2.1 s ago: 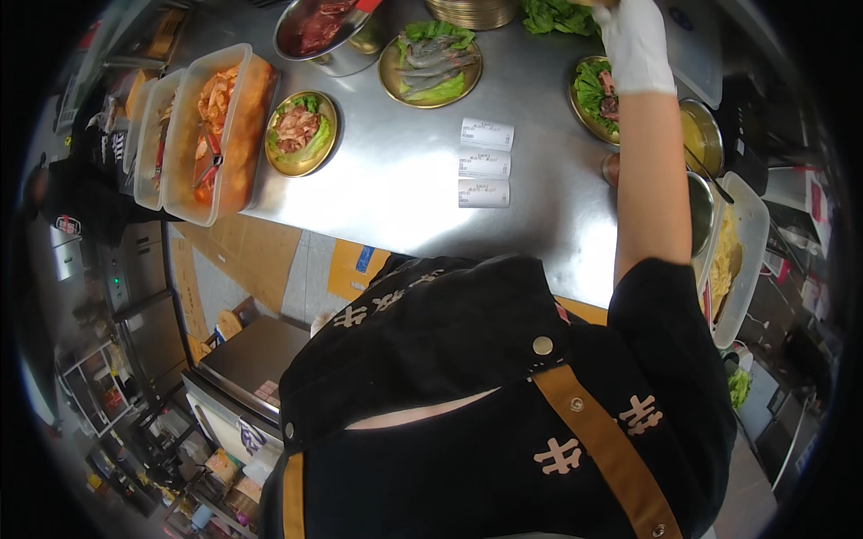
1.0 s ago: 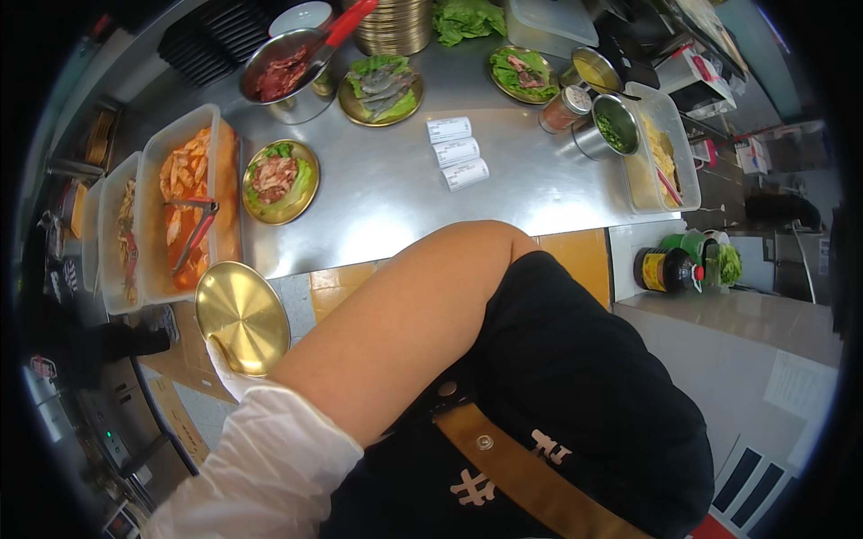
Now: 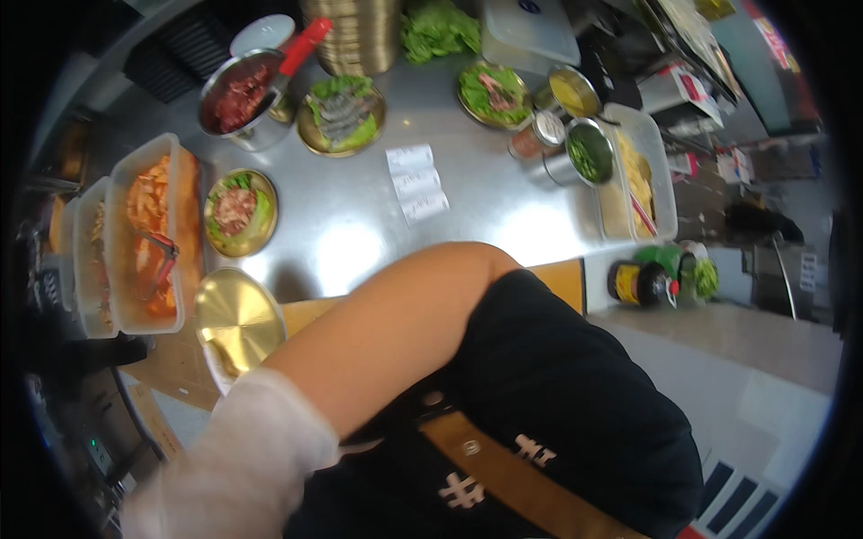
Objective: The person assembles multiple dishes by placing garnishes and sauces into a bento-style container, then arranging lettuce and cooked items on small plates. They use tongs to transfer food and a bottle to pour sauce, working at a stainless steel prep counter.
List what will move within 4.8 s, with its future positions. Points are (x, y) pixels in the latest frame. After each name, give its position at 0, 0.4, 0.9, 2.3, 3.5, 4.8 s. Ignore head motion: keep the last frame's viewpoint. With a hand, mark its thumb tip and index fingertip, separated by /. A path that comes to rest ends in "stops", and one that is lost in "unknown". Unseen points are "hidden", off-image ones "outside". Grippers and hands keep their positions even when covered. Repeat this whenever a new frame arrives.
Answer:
round gold plate: (240, 325) (283, 292) (285, 218) (299, 203) (296, 234) (315, 235)
broad green lettuce leaf: hidden hidden hidden (262, 209) (287, 232) (310, 232)
bunch of raw grey shrimp: (344, 109) (344, 109) (344, 109) (344, 109) (337, 111) (295, 224)
bunch of raw grey shrimp: (347, 125) (347, 125) (347, 125) (347, 125) (347, 125) (325, 146)
left hand: (237, 346)/(243, 326) (245, 318)/(263, 288) (242, 238)/(258, 215) (232, 228)/(266, 194) (255, 246)/(260, 228) (267, 235)/(292, 207)
right hand: (173, 528)/(134, 528) (335, 89)/(334, 101) unknown

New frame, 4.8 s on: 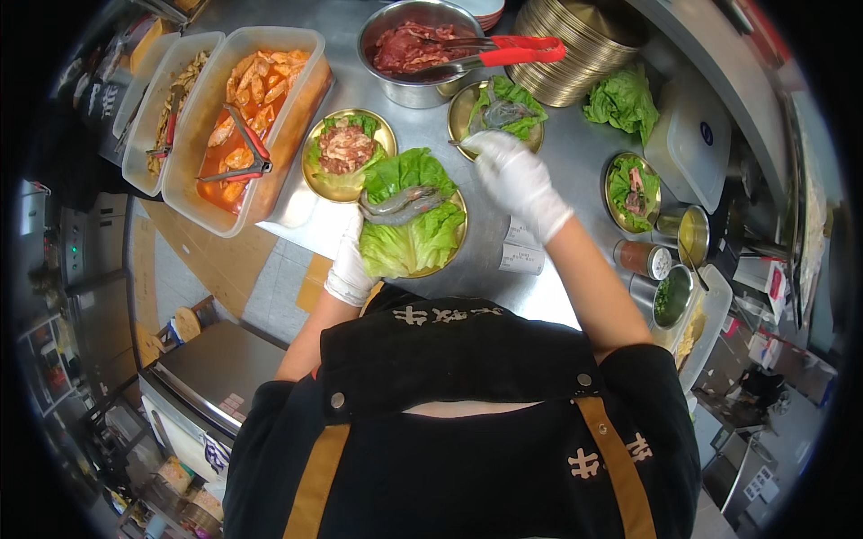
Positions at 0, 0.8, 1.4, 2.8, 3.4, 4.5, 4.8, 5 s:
round gold plate: (414, 224) (414, 215) (408, 226) (427, 225) (414, 235) (359, 256) (395, 284) (451, 272)
broad green lettuce leaf: (410, 218) (409, 210) (393, 215) (418, 210) (406, 210) (358, 248) (394, 277) (455, 262)
bunch of raw grey shrimp: (402, 205) (398, 195) (394, 196) (420, 187) hidden (355, 229) (387, 257) (449, 245)
bunch of raw grey shrimp: (469, 146) (491, 127) (411, 232) (409, 248) hidden (356, 275) (388, 304) (438, 290)
left hand: (367, 195)/(406, 184) (353, 187)/(401, 173) (395, 212)/(426, 180) (368, 178)/(424, 174) (350, 198)/(388, 190) (313, 243)/(344, 221) (333, 270)/(360, 242) (369, 247)/(420, 221)
right hand: (483, 165)/(469, 139) (489, 145)/(480, 123) (433, 241)/(396, 228) (435, 249)/(422, 239) (380, 260)/(373, 194) (439, 270)/(436, 252) (443, 279)/(429, 274) (497, 264)/(483, 262)

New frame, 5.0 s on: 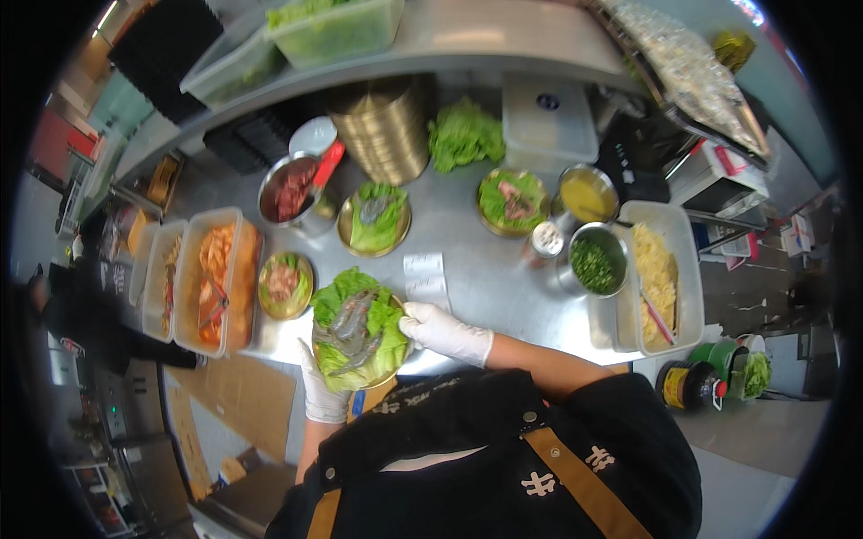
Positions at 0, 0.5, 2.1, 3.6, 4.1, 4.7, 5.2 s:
round gold plate: (361, 337) (524, 22) hidden outside stops
broad green lettuce leaf: (359, 327) (524, 14) hidden outside stops
bunch of raw grey shrimp: (349, 317) (519, 10) hidden hidden hidden hidden hidden
bunch of raw grey shrimp: (359, 354) (529, 21) hidden hidden hidden hidden hidden
round gold plate: hidden hidden hidden (361, 104) (346, 102) (289, 287) (291, 282)
pointed green lettuce leaf: hidden hidden hidden hidden hidden (293, 3) outside
left hand: (296, 335)/(333, 310) (310, 343)/(343, 332) (336, 364)/(354, 357) (337, 414)/(350, 404) (303, 350)/(327, 336) (250, 285)/(273, 269) (256, 284)/(276, 271)
right hand: (398, 318)/(391, 322) (569, 34)/(561, 40) (486, 56)/(470, 45) (387, 113)/(385, 114) (371, 101)/(378, 93) (320, 6)/outside outside

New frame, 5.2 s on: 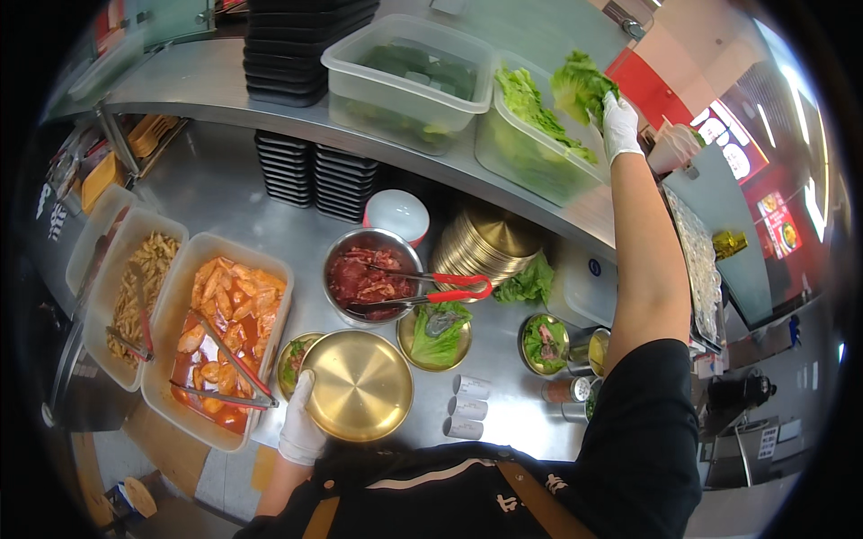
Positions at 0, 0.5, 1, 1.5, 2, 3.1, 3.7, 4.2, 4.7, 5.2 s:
round gold plate: (356, 385) (400, 382) (402, 466) (363, 518) outside (296, 532) (330, 477) stops
pointed green lettuce leaf: (584, 89) (514, 257) (391, 454) (367, 514) outside (288, 530) (325, 473) stops
stainless steel fridge door: hidden hidden hidden hidden (288, 400) (240, 507) stops
plastic tub of marinated fish: hidden hidden hidden hidden hidden hidden (307, 367) (300, 390) (285, 415) (285, 415)
translucent plastic lid: hidden hidden hidden hidden hidden hidden (328, 329) (328, 353) (318, 368) hidden
left hand: (306, 376)/(329, 362) (342, 366)/(376, 353) (359, 481)/(380, 453) (353, 535)/(344, 518) outside outside/(282, 533) (326, 490)/(323, 482) stops
right hand: (601, 90)/(596, 95) (585, 255)/(559, 233) (396, 513)/(377, 467) outside/(377, 533) (386, 433)/(382, 427) (334, 512)/(323, 502) (354, 355)/(355, 358) (351, 384)/(353, 384) (349, 393)/(346, 387) (317, 379)/(337, 354)

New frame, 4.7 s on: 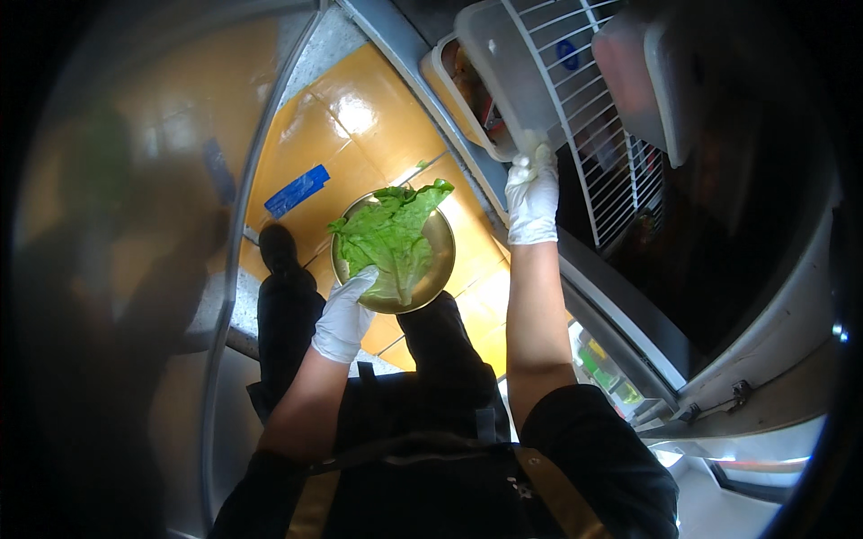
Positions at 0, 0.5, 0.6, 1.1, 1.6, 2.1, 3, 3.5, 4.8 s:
round gold plate: (394, 252) (395, 252) (393, 254) (386, 240) (392, 240) (391, 239) (354, 199) (369, 195) (419, 299)
pointed green lettuce leaf: (388, 240) (389, 241) (387, 242) (379, 225) (385, 228) (385, 226) (346, 187) (346, 183) (413, 279)
red-handled metal tongs: (487, 113) (487, 113) (487, 113) (531, 173) (505, 160) (500, 156) (530, 226) (437, 337) (500, 139)
marinated silver fish: hidden hidden hidden hidden (473, 71) (466, 77) (492, 111) (366, 192) (406, 292)
left hand: (370, 274)/(369, 249) (372, 277)/(367, 250) (371, 278)/(366, 251) (366, 266)/(362, 241) (369, 267)/(367, 243) (370, 268)/(366, 241) (322, 222)/(324, 195) (291, 212)/(324, 180) (321, 293)/(367, 258)
right hand: (544, 148)/(543, 135) (490, 84)/(543, 83) (490, 77)/(542, 90) (521, 178)/(513, 172) (501, 144)/(491, 154) (492, 128)/(485, 135) (531, 224)/(524, 224) (459, 360)/(441, 324) (499, 360)/(509, 323)

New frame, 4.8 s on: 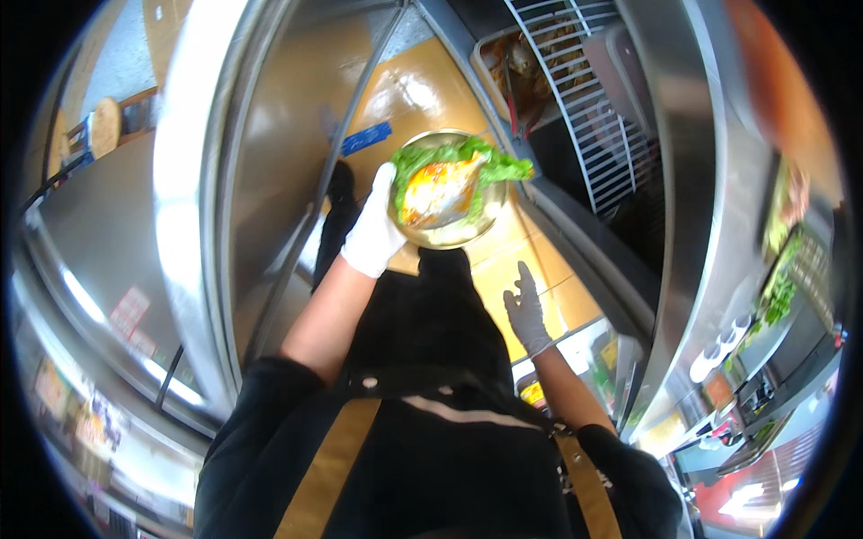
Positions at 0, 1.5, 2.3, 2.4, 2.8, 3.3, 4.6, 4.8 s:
round gold plate: (446, 190) (657, 437) (706, 427) (709, 422) (713, 365) (714, 401) (792, 377) (816, 329)
pointed green lettuce leaf: (445, 175) (679, 442) (719, 421) (719, 417) (720, 362) (722, 396) (798, 375) (819, 330)
marinated silver fish: (440, 190) (639, 375) (703, 383) (707, 377) (714, 314) (714, 367) (800, 364) (821, 321)
small lettuce scrap: hidden (723, 435) (694, 389) (690, 402) (581, 437) hidden hidden hidden
left hand: (385, 165)/(419, 158) (679, 454)/(691, 404) (709, 442)/(728, 413) (711, 437)/(731, 408) (730, 377)/(733, 351) (734, 411)/(730, 387) (759, 316)/(742, 297) (714, 261)/(696, 248)
right hand: (505, 293)/(520, 264) (713, 448)/(719, 419) (692, 393)/(690, 383) (689, 406)/(691, 395) (584, 429)/(581, 428) (650, 367)/(643, 355) (783, 404)/(783, 393) (810, 349)/(810, 342)

